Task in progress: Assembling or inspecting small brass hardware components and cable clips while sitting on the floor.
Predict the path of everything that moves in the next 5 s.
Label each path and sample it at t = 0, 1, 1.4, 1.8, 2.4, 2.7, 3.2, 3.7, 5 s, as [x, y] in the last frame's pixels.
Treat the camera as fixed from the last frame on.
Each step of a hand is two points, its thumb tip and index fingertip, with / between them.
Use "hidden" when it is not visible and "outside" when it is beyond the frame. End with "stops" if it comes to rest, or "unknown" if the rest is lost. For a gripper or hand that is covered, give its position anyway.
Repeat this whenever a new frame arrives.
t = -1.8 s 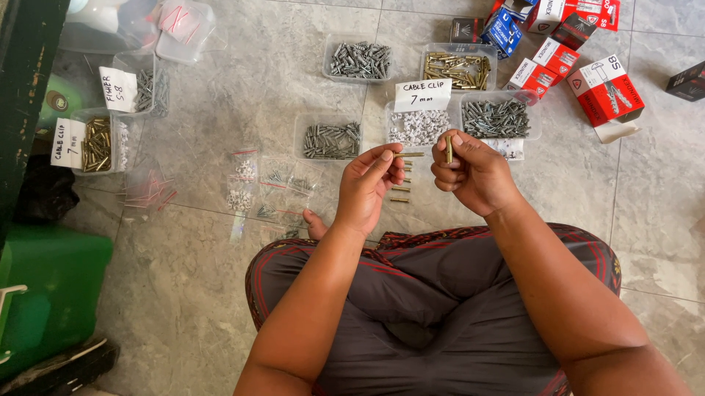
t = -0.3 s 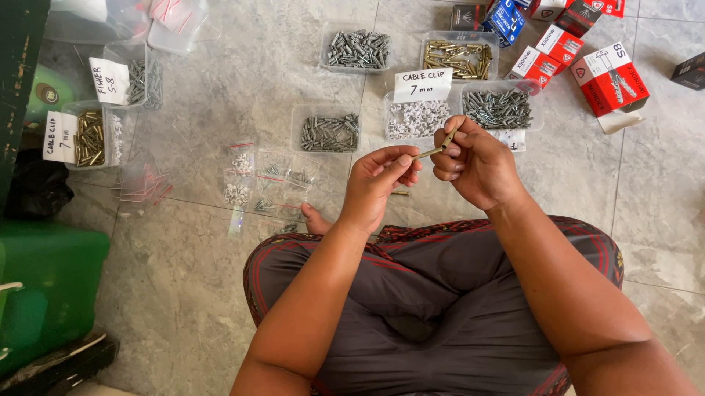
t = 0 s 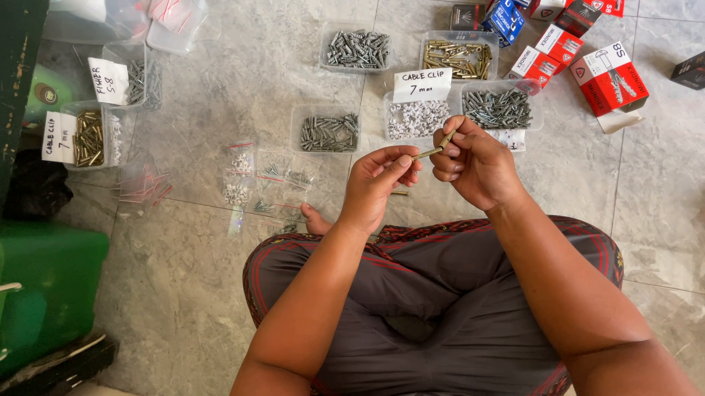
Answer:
threaded anchor bolt: [425, 154] [417, 151] [418, 150] [421, 151] [422, 155] [421, 156] [424, 156] [430, 164] [430, 175]
brass anchor sleeve: [447, 139] [426, 148] [423, 148] [425, 149] [426, 154] [424, 156] [427, 155] [430, 164] [430, 175]
left hand: [410, 159]/[416, 151] [407, 155]/[414, 144] [406, 156]/[411, 144] [407, 159]/[415, 147] [407, 160]/[416, 148] [407, 161]/[416, 149] [408, 163]/[416, 150] [412, 176]/[418, 162] [412, 182]/[418, 169]
right hand: [458, 142]/[450, 127] [448, 152]/[435, 132] [450, 151]/[439, 129] [451, 130]/[435, 123] [450, 142]/[437, 124] [440, 144]/[436, 134] [448, 142]/[446, 134] [447, 167]/[452, 152] [440, 184]/[449, 169]

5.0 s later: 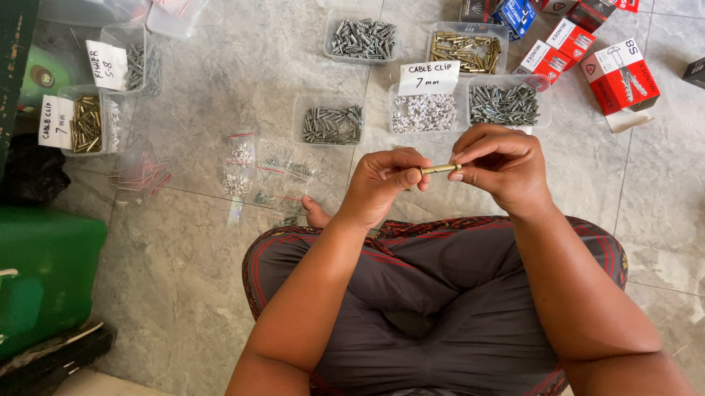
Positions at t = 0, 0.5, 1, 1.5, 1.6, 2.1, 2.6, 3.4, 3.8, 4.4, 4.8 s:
threaded anchor bolt: [438, 169] [438, 171] [438, 169] [437, 164] [437, 164] [433, 158] [430, 158] [429, 157] [429, 157] [434, 155] [436, 157]
brass anchor sleeve: [438, 169] [439, 171] [439, 169] [437, 164] [437, 164] [435, 158] stops
left hand: [420, 176]/[426, 163] [424, 179]/[429, 165] [420, 175]/[426, 163] [418, 172]/[424, 161] [419, 172]/[425, 161] [421, 172]/[424, 152] [423, 176]/[427, 149] [422, 174]/[425, 149] [420, 175]/[425, 149] [414, 163]/[425, 148] [416, 162]/[425, 147]
right hand: [449, 178]/[458, 164] [455, 163]/[462, 176] [450, 173]/[456, 167] [448, 167]/[453, 161] [448, 166]/[453, 160] [444, 164]/[449, 156] [440, 165]/[442, 162] [439, 169]/[442, 165] [441, 170]/[444, 166] [441, 163]/[452, 151] [440, 165]/[454, 155]

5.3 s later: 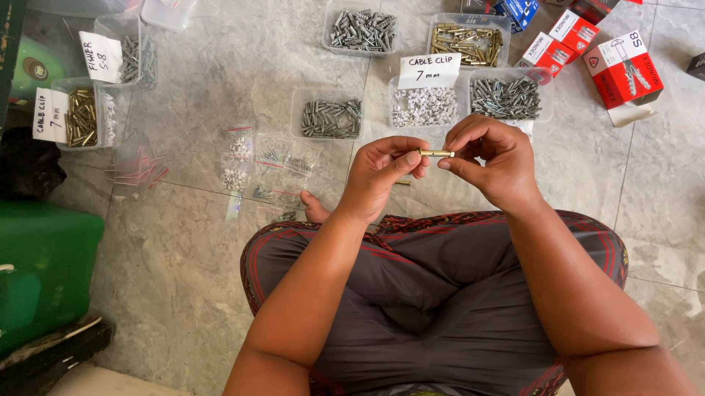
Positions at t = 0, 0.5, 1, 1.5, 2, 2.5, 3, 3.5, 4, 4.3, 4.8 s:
threaded anchor bolt: [435, 153] [434, 152] [433, 152] [432, 149] [431, 150] [431, 150] [431, 151] [433, 150] [428, 150] [419, 156] hidden
brass anchor sleeve: [436, 153] [435, 152] [436, 152] [433, 149] [432, 150] [432, 150] [432, 151] [435, 150] [429, 150] [421, 157] hidden
left hand: [418, 158]/[424, 145] [416, 157]/[422, 144] [415, 157]/[421, 143] [413, 154]/[419, 142] [415, 152]/[421, 141] [415, 154]/[421, 143] [416, 157]/[422, 144] [417, 156]/[422, 144] [415, 154]/[421, 142] [414, 154]/[417, 145] [393, 142]/[384, 120]
right hand: [439, 161]/[454, 151] [438, 161]/[453, 147] [440, 161]/[451, 145] [442, 159]/[448, 149] [440, 159]/[448, 148] [443, 157]/[450, 149] [447, 153]/[453, 142] [449, 155]/[450, 136] [446, 150]/[448, 153] [430, 166]/[430, 158] [402, 193]/[405, 192]

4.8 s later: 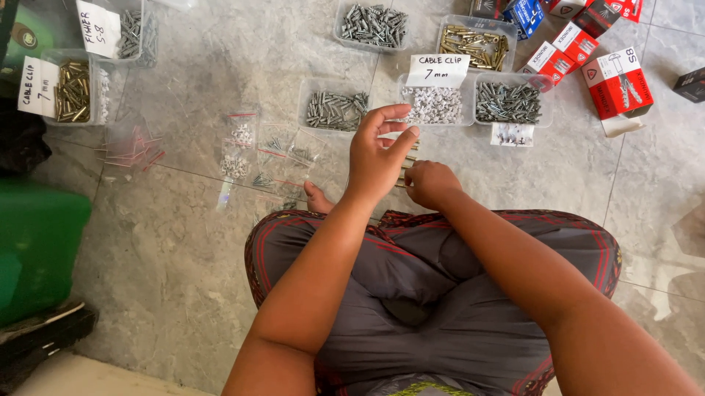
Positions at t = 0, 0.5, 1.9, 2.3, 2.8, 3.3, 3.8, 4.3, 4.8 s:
threaded anchor bolt: hidden hidden hidden hidden hidden hidden [423, 129] [425, 143] [424, 149]
left hand: [417, 132]/[409, 109] [416, 136]/[411, 114] [432, 144]/[431, 124] [434, 145]/[433, 128] [434, 147]/[435, 130] [436, 145]/[437, 129] [431, 138]/[430, 124] [422, 152]/[431, 143] [419, 155]/[431, 151]
right hand: [410, 187]/[412, 187] [409, 187]/[414, 188] [490, 58]/[485, 59] [497, 28]/[497, 30] [478, 52]/[473, 48] [479, 36]/[479, 34] [432, 147]/[432, 145] [490, 56]/[484, 50] [478, 54]/[477, 53]

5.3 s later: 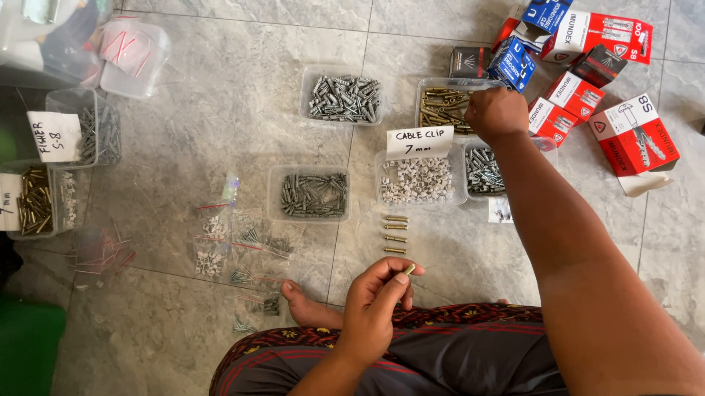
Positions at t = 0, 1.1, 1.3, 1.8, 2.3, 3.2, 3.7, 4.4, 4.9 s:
threaded anchor bolt: [409, 270] [410, 267] [405, 265] hidden hidden hidden [394, 262] [391, 268] [399, 270]
brass anchor sleeve: hidden hidden hidden hidden [403, 289] [445, 266] [469, 253] [475, 251] [480, 267]
left hand: [404, 280]/[420, 271] [404, 277]/[419, 268] [398, 272]/[412, 264] [409, 245]/[412, 256] [391, 238]/[395, 261] [419, 260]/[429, 270] [432, 271]/[429, 260] [426, 274]/[428, 264] [434, 281]/[434, 267]
right hand: [477, 107]/[482, 110] [473, 108]/[473, 112] [469, 91]/[475, 96] [454, 226]/[453, 229] [384, 295]/[389, 291] [428, 267]/[433, 264] [432, 253]/[435, 246] [467, 263]/[450, 224] [468, 273]/[474, 268]

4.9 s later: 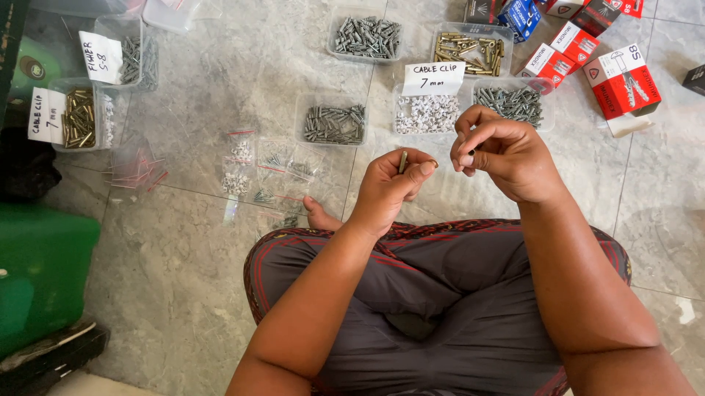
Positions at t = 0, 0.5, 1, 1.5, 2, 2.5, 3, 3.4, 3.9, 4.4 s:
threaded anchor bolt: [403, 163] [407, 165] [408, 165] [396, 161] [407, 148] [419, 153] [421, 156] [418, 157] [408, 161] [412, 154]
brass anchor sleeve: [471, 153] [467, 159] [453, 150] [441, 147] [456, 145] [458, 143] [448, 147] [442, 150] [431, 155] [441, 144]
small metal washer: hidden hidden [447, 167] [446, 162] [446, 158] [447, 157] [441, 160] [436, 161] [425, 166] [432, 153]
left hand: [432, 169]/[433, 161] [437, 173]/[437, 166] [440, 174]/[438, 169] [432, 163]/[428, 158] [408, 153]/[431, 149] [421, 159]/[432, 144] [421, 162]/[431, 146] [421, 164]/[430, 149] [413, 167]/[425, 159] [401, 163]/[425, 142]
right hand: [461, 161]/[467, 153] [459, 175]/[465, 152] [452, 161]/[460, 146] [435, 157]/[444, 143] [451, 156]/[451, 141] [453, 155]/[453, 139] [447, 158]/[449, 143] [439, 160]/[444, 146] [428, 168]/[433, 153] [435, 154]/[442, 139]

